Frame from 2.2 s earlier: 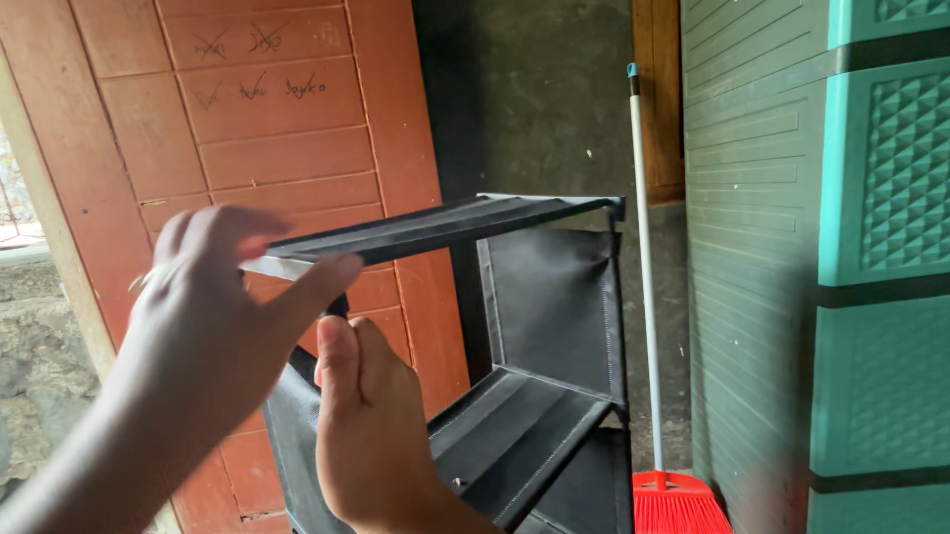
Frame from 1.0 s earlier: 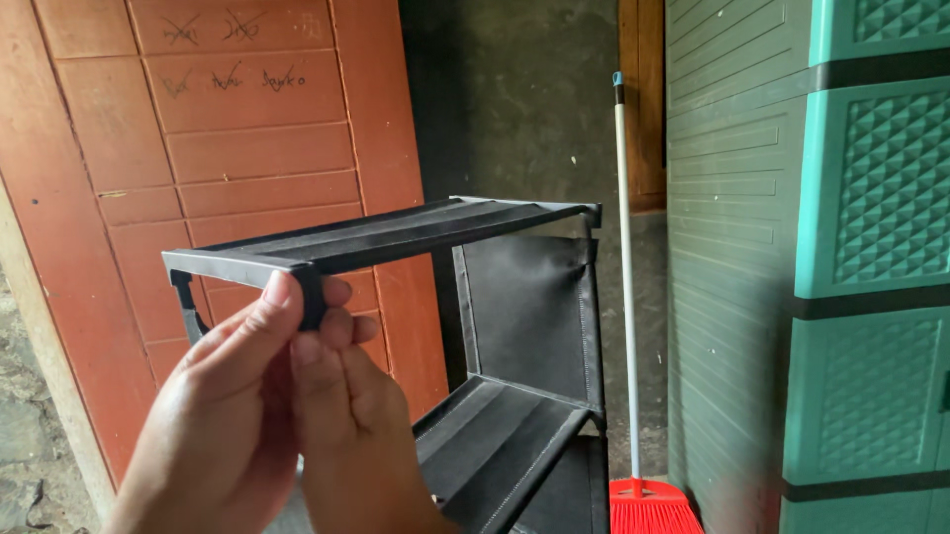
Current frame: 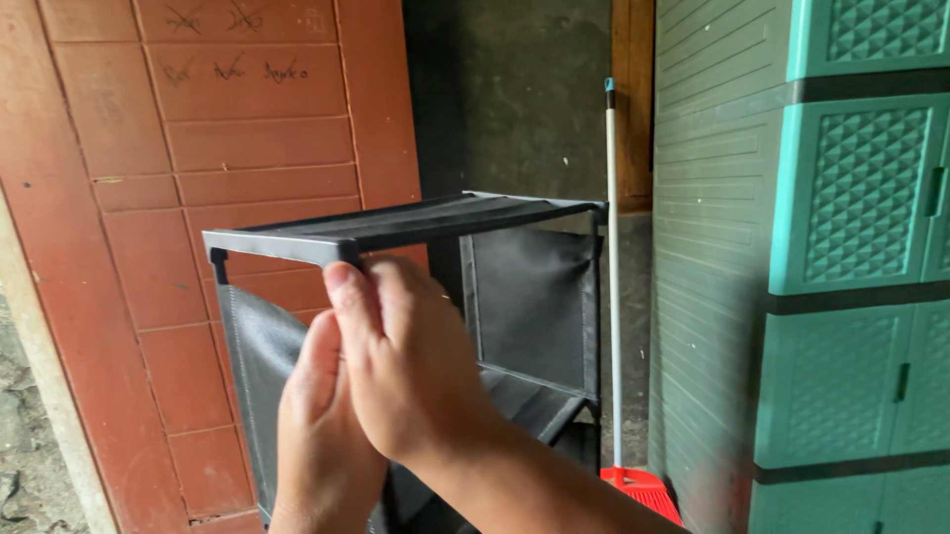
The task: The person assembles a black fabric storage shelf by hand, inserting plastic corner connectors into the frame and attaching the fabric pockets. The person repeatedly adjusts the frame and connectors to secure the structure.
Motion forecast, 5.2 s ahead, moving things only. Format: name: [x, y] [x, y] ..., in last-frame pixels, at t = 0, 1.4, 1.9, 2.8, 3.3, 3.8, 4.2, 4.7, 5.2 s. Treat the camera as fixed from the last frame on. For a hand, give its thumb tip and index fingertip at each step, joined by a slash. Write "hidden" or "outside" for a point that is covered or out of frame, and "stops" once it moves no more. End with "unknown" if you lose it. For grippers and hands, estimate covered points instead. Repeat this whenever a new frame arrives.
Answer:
black fabric shelf panel: [408, 221] [407, 224] [406, 223] [391, 216] [392, 218] [384, 212] [383, 206] [386, 203] [404, 206]
black fabric storage rack frame: [438, 408] [425, 412] [429, 420] [408, 425] [403, 400] [395, 390] [392, 387] [415, 388] [444, 378]
left hand: [367, 334]/[384, 314] [356, 335]/[373, 326] [404, 340]/[387, 332] [136, 267]/[132, 271] [177, 227]/[208, 224] [177, 240]/[217, 249] [176, 219]/[212, 233] [179, 239]/[174, 250] [357, 259]/[398, 283]
right hand: [342, 273]/[343, 290] [317, 237]/[347, 275] [312, 233]/[349, 268] [316, 250]/[318, 297] [353, 247]/[324, 283] [366, 257]/[325, 276] [367, 262]/[329, 278] [368, 272]/[320, 289] [380, 279]/[348, 277]

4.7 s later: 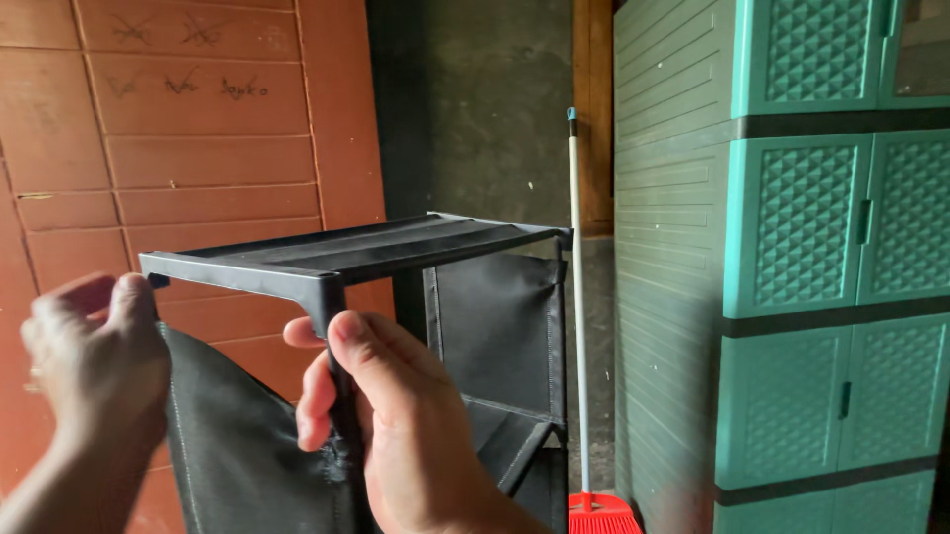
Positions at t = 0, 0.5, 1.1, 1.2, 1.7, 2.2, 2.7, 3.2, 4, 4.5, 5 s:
black fabric shelf panel: [371, 246] [387, 245] [397, 256] [401, 254] [396, 245] [397, 256] [397, 265] [385, 260] [366, 266] [379, 255] [395, 246]
black fabric storage rack frame: [393, 430] [427, 422] [442, 418] [449, 418] [447, 425] [421, 436] [409, 447] [401, 448] [391, 467] [420, 449] [431, 422]
left hand: [138, 275]/[130, 285] [338, 300]/[378, 323] [326, 284]/[378, 303] [309, 286]/[375, 308] [316, 266]/[365, 310] [337, 325]/[366, 330] [376, 352]/[348, 318] [388, 356]/[354, 331] [376, 365]/[355, 353] [244, 303]/[265, 333] [299, 311]/[364, 303]
right hand: [352, 318]/[299, 334] [361, 321]/[327, 318] [365, 335]/[337, 331] [370, 330]/[338, 360] [372, 327]/[345, 371] [374, 313]/[371, 307] [305, 294]/[346, 326] [291, 283]/[331, 320] [275, 289]/[326, 326] [296, 361]/[281, 380] [355, 341]/[318, 363]

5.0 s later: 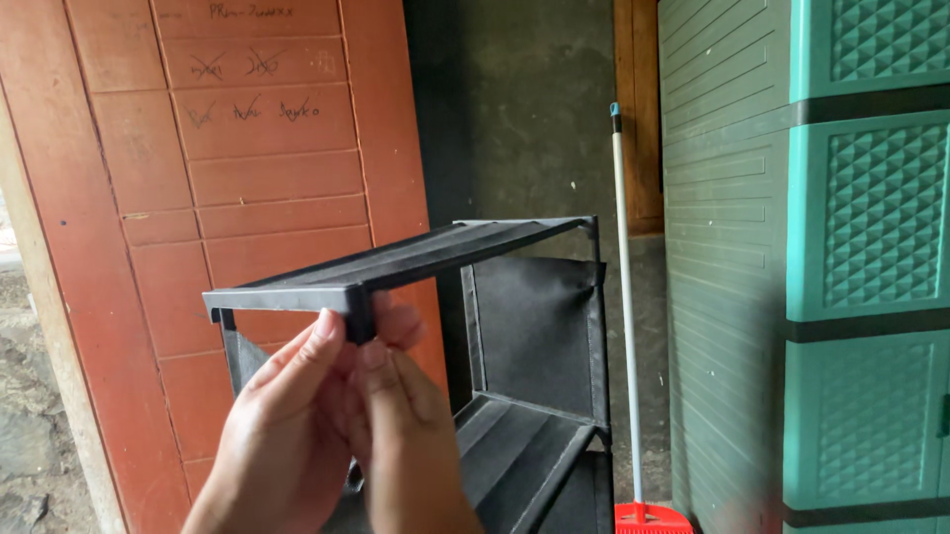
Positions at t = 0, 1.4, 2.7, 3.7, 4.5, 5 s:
black fabric shelf panel: [413, 257] [430, 257] [442, 243] [399, 269] [362, 278] [355, 284]
black fabric storage rack frame: [453, 430] [469, 424] [481, 420] [426, 452] [396, 469] [393, 475]
left hand: [322, 322]/[385, 313] [315, 310]/[288, 278] [328, 321]/[357, 310] [374, 363]/[395, 325] [388, 374]/[393, 360] [349, 362]/[389, 361]
right hand: [378, 350]/[345, 371] [376, 339]/[369, 393] [367, 341]/[357, 388] [323, 300]/[360, 338] [311, 305]/[351, 355] [312, 326]/[336, 360]

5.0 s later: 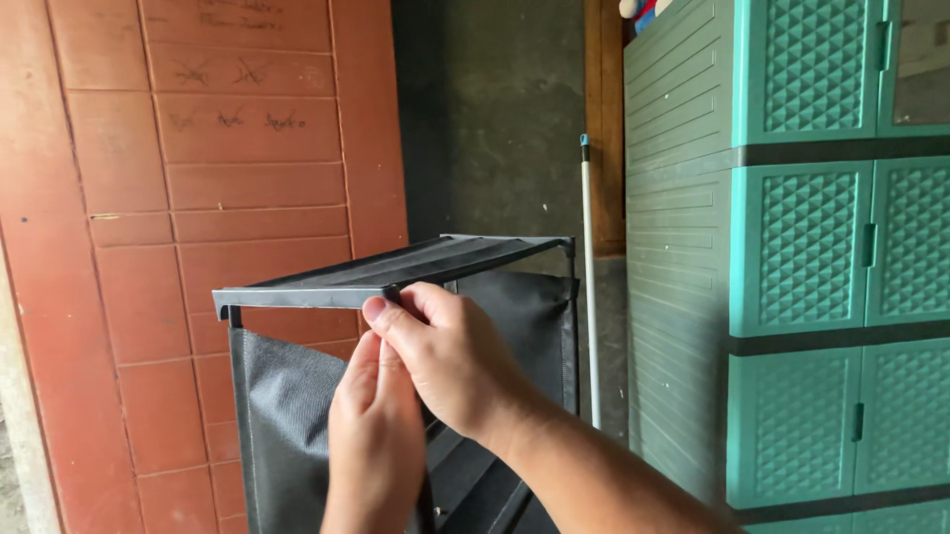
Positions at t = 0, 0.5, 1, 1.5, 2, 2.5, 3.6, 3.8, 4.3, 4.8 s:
black fabric shelf panel: [408, 267] [394, 263] [400, 266] [412, 269] [422, 250] [417, 252] [369, 136] [339, 233] [356, 263] [340, 262]
black fabric storage rack frame: [430, 438] [419, 434] [434, 431] [446, 414] [470, 379] [463, 385] [478, 365] [496, 369] [484, 422] [484, 422]
left hand: [391, 338]/[423, 340] [355, 391]/[353, 374] [346, 316]/[369, 327] [348, 307]/[409, 315] [360, 280]/[410, 312] [355, 270]/[396, 306] [389, 89]/[404, 134] [345, 172]/[368, 193] [302, 249]/[348, 262] [305, 295]/[362, 293]
right hand: [374, 300]/[385, 334] [370, 318]/[358, 337] [384, 323]/[360, 340] [405, 335]/[376, 348] [394, 315]/[373, 355] [380, 308]/[359, 322] [349, 321]/[337, 365] [414, 312]/[391, 347] [441, 262]/[380, 307] [370, 251]/[369, 255]

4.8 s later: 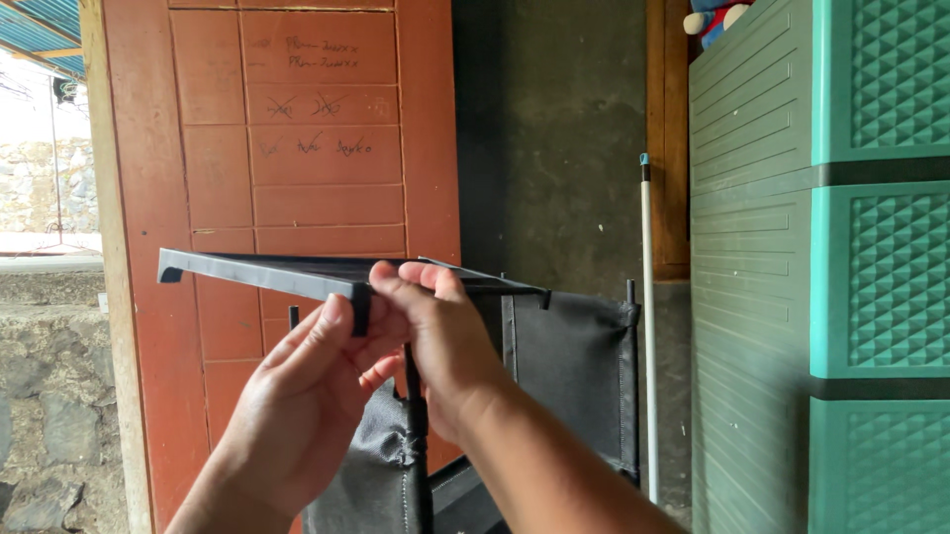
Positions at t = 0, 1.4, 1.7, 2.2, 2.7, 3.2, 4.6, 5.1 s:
black fabric shelf panel: [364, 274] [406, 328] [406, 298] [404, 242] [392, 201] [443, 189] [470, 242] [458, 160]
black fabric storage rack frame: [482, 452] [482, 452] [482, 452] [482, 452] [482, 452] [482, 452] [433, 404] [337, 419]
left hand: [328, 303]/[381, 305] [273, 333]/[327, 346] [252, 301]/[306, 312] [245, 313]/[275, 312] [340, 285]/[373, 254] [205, 322]/[262, 325] [243, 307]/[270, 321] [149, 344]/[189, 356]
right hand: [390, 265]/[396, 269] [443, 314]/[476, 298] [429, 290]/[464, 261] [408, 277]/[503, 241] [423, 292]/[426, 265] [461, 279]/[453, 268] [444, 302]/[451, 295] [401, 277]/[424, 258]

